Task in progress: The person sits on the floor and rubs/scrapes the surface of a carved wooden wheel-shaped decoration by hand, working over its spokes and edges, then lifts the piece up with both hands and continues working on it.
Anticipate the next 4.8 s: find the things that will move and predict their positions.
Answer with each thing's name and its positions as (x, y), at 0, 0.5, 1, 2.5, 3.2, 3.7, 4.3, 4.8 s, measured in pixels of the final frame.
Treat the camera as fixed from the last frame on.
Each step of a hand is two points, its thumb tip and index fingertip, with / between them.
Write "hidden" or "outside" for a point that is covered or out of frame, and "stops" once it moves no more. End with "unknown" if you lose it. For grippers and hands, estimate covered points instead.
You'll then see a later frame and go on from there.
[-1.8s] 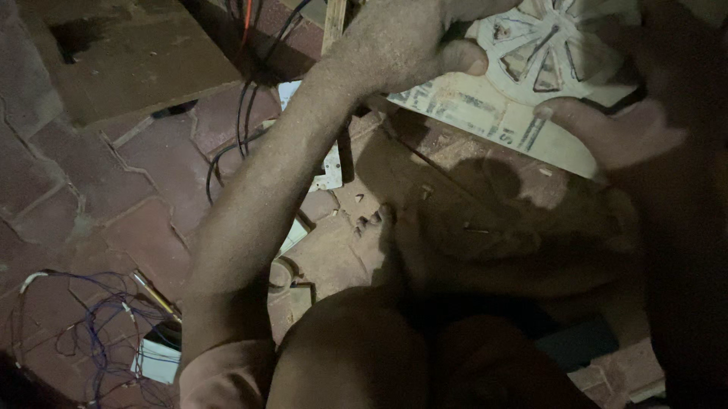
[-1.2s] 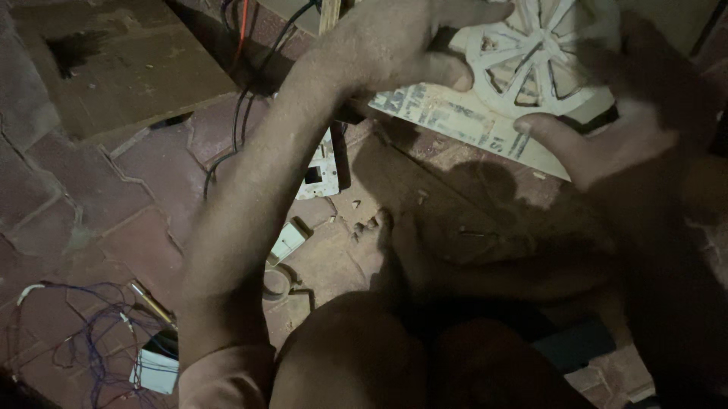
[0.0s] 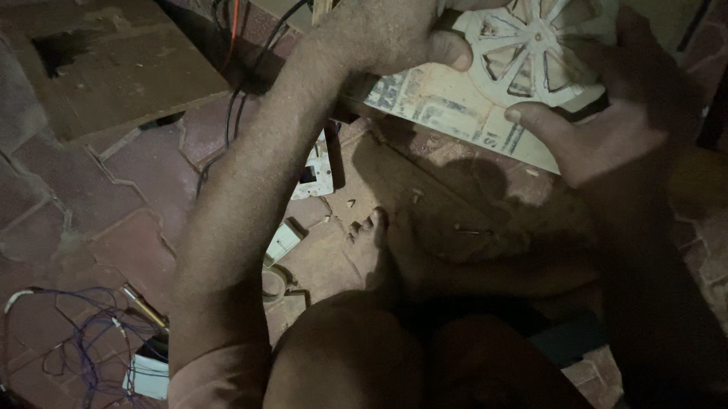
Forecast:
carved wooden spoked wheel: (538, 36) (543, 31) (545, 30) (553, 19) (552, 17) (554, 14) (553, 12) (550, 8)
left hand: (466, 60)/(480, 12) (472, 54)/(484, 6) (474, 52)/(471, 12) (488, 34)/(473, 8) (489, 30)/(476, 10) (482, 31)/(471, 13) (477, 39)/(465, 16) (481, 37)/(460, 15)
right hand: (519, 113)/(574, 62) (522, 113)/(592, 51) (526, 116)/(593, 56) (536, 109)/(601, 50) (539, 102)/(601, 41) (544, 104)/(605, 41) (541, 96)/(596, 42) (539, 92)/(590, 32)

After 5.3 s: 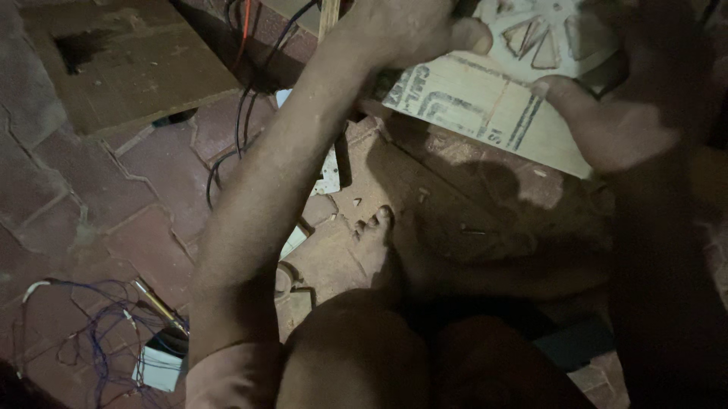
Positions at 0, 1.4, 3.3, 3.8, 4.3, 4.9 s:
carved wooden spoked wheel: (556, 8) (554, 5) (544, 8) (549, 9) (544, 12) (540, 10)
left hand: (487, 41)/(466, 15) (487, 34)/(463, 8) (476, 43)/outside (488, 55)/outside (496, 66)/outside (476, 48)/outside
right hand: (542, 89)/(600, 34) (544, 89)/(594, 27) (532, 83)/(584, 23) (546, 86)/(588, 24) (560, 91)/(589, 28) (543, 87)/(599, 12)

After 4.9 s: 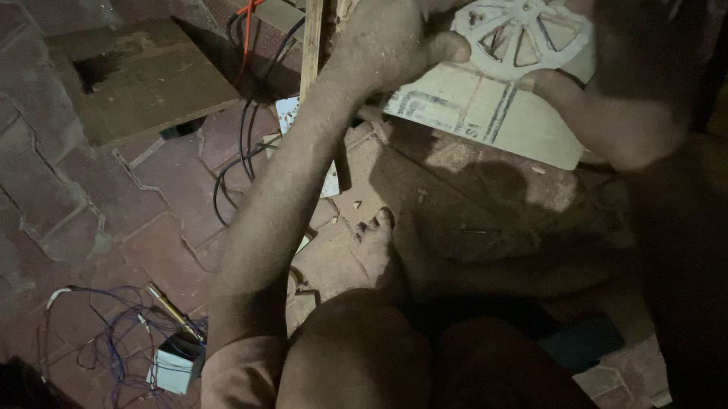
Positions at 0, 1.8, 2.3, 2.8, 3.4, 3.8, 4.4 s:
carved wooden spoked wheel: (526, 13) (513, 16) (505, 12) (506, 10) (509, 14) (511, 16) (516, 19)
left hand: (466, 52)/(467, 0) (455, 51)/(434, 4) (441, 35)/(419, 8) (445, 42)/(422, 5) (454, 52)/outside (458, 65)/(458, 3) (469, 77)/outside
right hand: (534, 87)/(582, 12) (505, 91)/(565, 21) (492, 84)/(555, 16) (502, 86)/(557, 19) (513, 85)/(563, 15) (520, 87)/(558, 12) (534, 89)/(566, 7)

